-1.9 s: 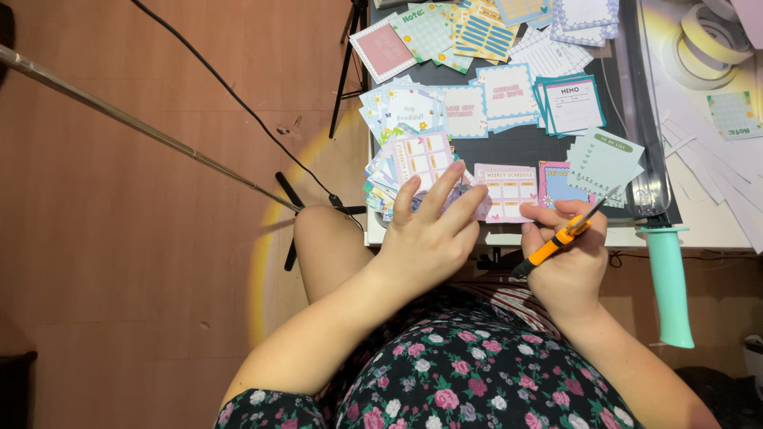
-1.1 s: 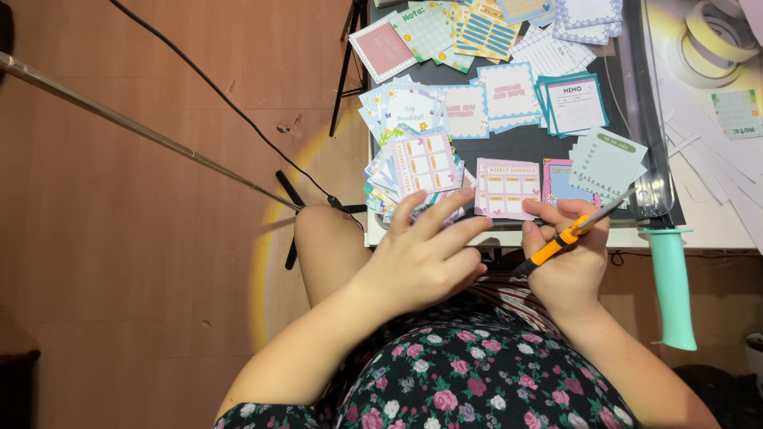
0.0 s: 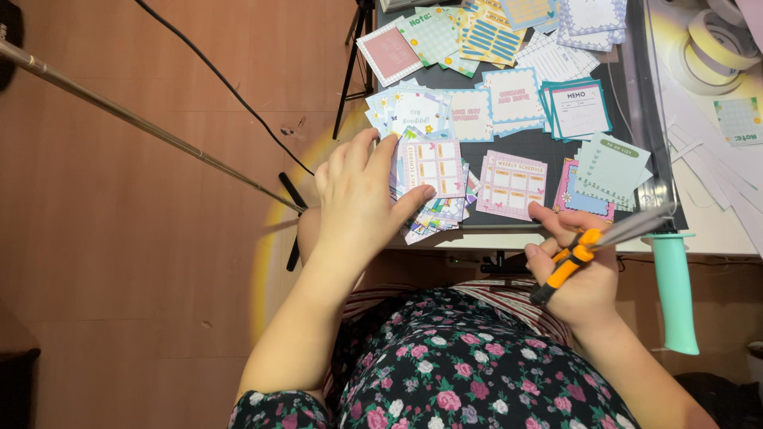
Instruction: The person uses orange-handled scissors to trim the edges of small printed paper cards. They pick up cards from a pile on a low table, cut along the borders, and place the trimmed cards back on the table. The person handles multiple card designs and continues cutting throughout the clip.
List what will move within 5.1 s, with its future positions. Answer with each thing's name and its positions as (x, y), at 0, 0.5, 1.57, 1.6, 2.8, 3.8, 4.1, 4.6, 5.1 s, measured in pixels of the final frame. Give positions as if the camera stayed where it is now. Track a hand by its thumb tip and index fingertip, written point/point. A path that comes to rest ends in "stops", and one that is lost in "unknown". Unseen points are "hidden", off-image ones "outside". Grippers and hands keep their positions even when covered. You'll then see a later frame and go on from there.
orange and black scissors: (587, 245) (627, 240) (645, 237) (646, 238) (543, 262) (532, 263) stops
pink weekly schedule card: (432, 168) (431, 169) (461, 176) (469, 178) (500, 191) stops
left hand: (430, 191)/(394, 139) (428, 196)/(407, 142) (432, 163)/(434, 144) (439, 165)/(436, 150) (497, 210)/(503, 180) (496, 216)/(503, 186) stops
right hand: (531, 251)/(558, 226) (549, 254)/(584, 229) (563, 253)/(596, 227) (566, 254)/(597, 226) (539, 342)/(496, 248) (522, 338)/(486, 256) (522, 337)/(489, 254) (520, 336)/(487, 255) (509, 334)/(493, 283)

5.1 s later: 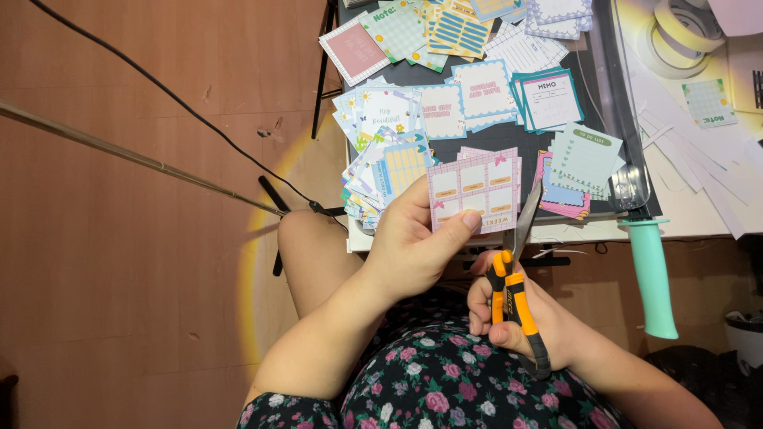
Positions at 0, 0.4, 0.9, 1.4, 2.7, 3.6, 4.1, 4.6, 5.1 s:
orange and black scissors: (510, 262) (513, 263) (513, 264) (521, 266) (524, 264) (522, 262) (584, 255) (672, 292) (676, 293)
pink weekly schedule card: (472, 194) (475, 195) (480, 195) (491, 203) (497, 208) (500, 209) (507, 229) (505, 178) (493, 181)
left hand: (473, 215)/(479, 183) (476, 217)/(483, 184) (479, 219)/(485, 186) (491, 228)/(500, 192) (493, 231)/(498, 195) (494, 232)/(499, 197) (486, 237)/(476, 230) (509, 141)/(527, 137) (517, 141)/(531, 130)
right hand: (491, 334)/(475, 280) (490, 328)/(481, 287) (488, 322)/(483, 287) (505, 344)/(471, 262) (495, 326)/(486, 275) (487, 310)/(490, 278) (548, 320)/(523, 263) (630, 343)/(610, 269) (627, 340)/(616, 271)

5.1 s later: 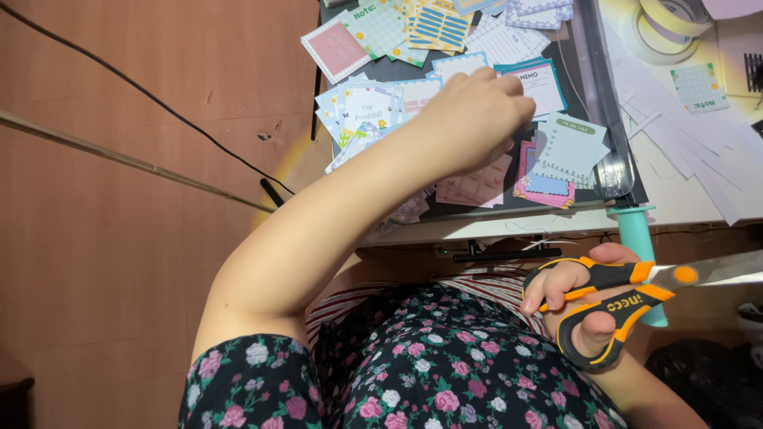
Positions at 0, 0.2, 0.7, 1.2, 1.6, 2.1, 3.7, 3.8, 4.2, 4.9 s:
orange and black scissors: (656, 278) (649, 283) (625, 265) (630, 263) (625, 259) (629, 258) (655, 278) (636, 278) (583, 288) (585, 285)
blue card with yellow grid: (383, 170) (383, 170) (386, 170) (385, 175) (337, 109) (373, 115) outside stops
left hand: (501, 133)/(514, 122) (434, 124)/(423, 122) (374, 203)/(358, 143) (369, 190)/(357, 180) (321, 135)/(315, 128) (337, 121)/(345, 104) outside (399, 66)/(399, 58) (363, 182)/(353, 133) (355, 173)/(345, 143)
right hand: (606, 326)/(599, 259) (584, 326)/(590, 258) (593, 325)/(575, 233) (602, 318)/(572, 239) (594, 310)/(570, 237) (594, 306)/(575, 236) (600, 313)/(598, 257) (581, 314)/(578, 256) (538, 324)/(536, 270) (537, 315)/(537, 268)

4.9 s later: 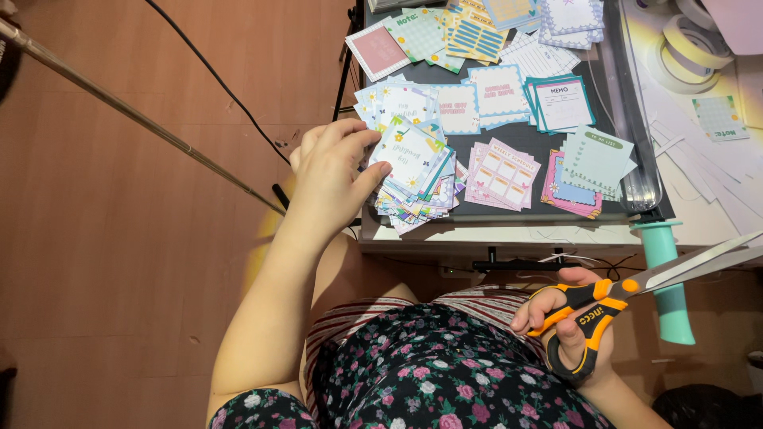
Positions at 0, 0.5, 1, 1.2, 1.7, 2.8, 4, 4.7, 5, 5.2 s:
orange and black scissors: (615, 292) (611, 281) (604, 278) (604, 277) (602, 275) (604, 282) (607, 284) (610, 283) (599, 276) (601, 277)
floral 'Hey Beautiful' card: (407, 155) (406, 159) (408, 157) (407, 159) (405, 160) (403, 161) (378, 66) (398, 111) stops
left hand: (387, 167)/(380, 138) (365, 159)/(370, 143) (407, 194)/(370, 149) (408, 196)/(374, 156) (409, 195)/(363, 153) (401, 194)/(359, 168) (347, 71)/(353, 27) (390, 97)/(380, 80) (404, 190)/(380, 154) (399, 190)/(372, 152)
right hand: (565, 320)/(563, 275) (561, 309)/(560, 268) (555, 307)/(556, 266) (554, 306)/(555, 267) (553, 303)/(552, 264) (557, 307)/(558, 271) (559, 308)/(561, 272) (562, 305)/(564, 271) (551, 299)/(553, 266) (554, 299)/(555, 267)

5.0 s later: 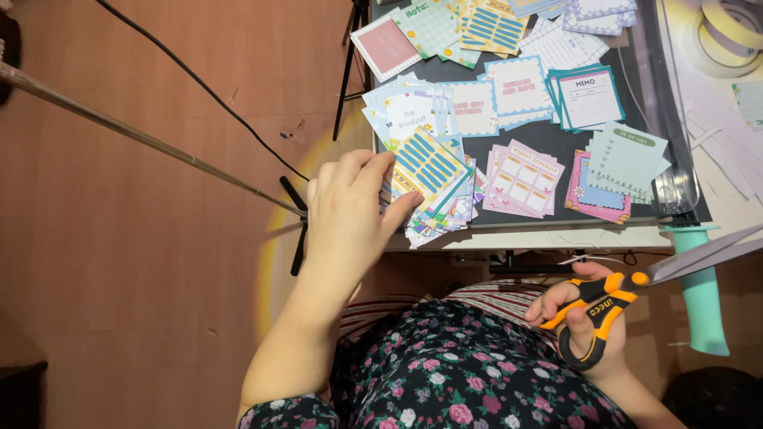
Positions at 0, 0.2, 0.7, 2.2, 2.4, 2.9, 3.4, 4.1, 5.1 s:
orange and black scissors: (626, 284) (629, 285) (637, 291) (635, 284) (635, 282) (629, 278) (650, 289) (637, 287) (642, 290)
yellow card with blue stripes: (424, 168) (423, 166) (422, 169) (420, 160) (422, 167) (421, 165) (487, 26) (494, 23) (494, 23)
lavender checkered-border card: hidden hidden hidden hidden hidden (454, 154) (454, 154) (454, 154) (518, 106)
left hand: (418, 199)/(391, 160) (413, 198)/(383, 157) (391, 187)/(381, 163) (387, 165)/(389, 146) (386, 163)/(391, 154) (374, 144)/(380, 139) (496, 6)/outside (450, 101)/(434, 90) (501, 115)/(478, 112)
right hand: (574, 308)/(576, 271) (577, 308)/(578, 271) (584, 314)/(584, 276) (585, 307)/(584, 270) (584, 306)/(583, 270) (577, 302)/(576, 265) (594, 307)/(597, 274) (584, 306)/(588, 273) (587, 308)/(590, 275)

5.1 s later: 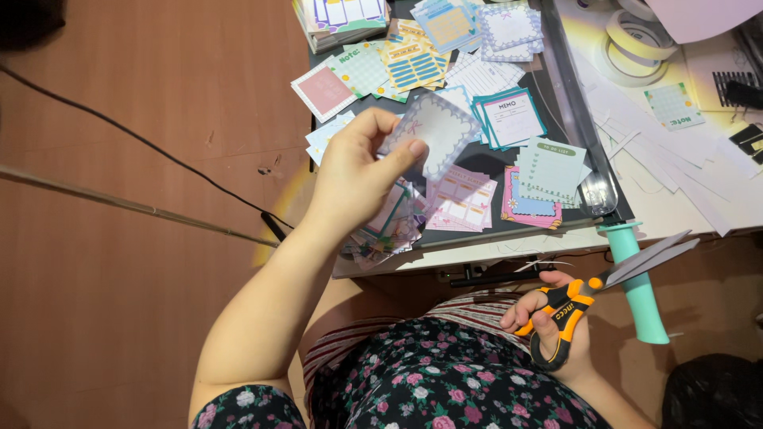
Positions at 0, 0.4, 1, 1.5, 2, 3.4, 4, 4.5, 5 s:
orange and black scissors: (587, 290) (601, 293) (624, 301) hidden hidden hidden (657, 149) stops
lavender checkered-border card: (433, 135) (504, 31) (515, 31) stops
teal-bordered memo card: (383, 211) (383, 211) (383, 211) (381, 201) (383, 201) (360, 188) (440, 187) (487, 212) (521, 115)
left hand: (420, 143)/(401, 143) (475, 38)/(478, 19) unknown
right hand: (539, 312)/(542, 279) (548, 314)/(552, 283) (568, 318)/(572, 287) (524, 315)/(530, 279) (532, 319)/(537, 283) unknown

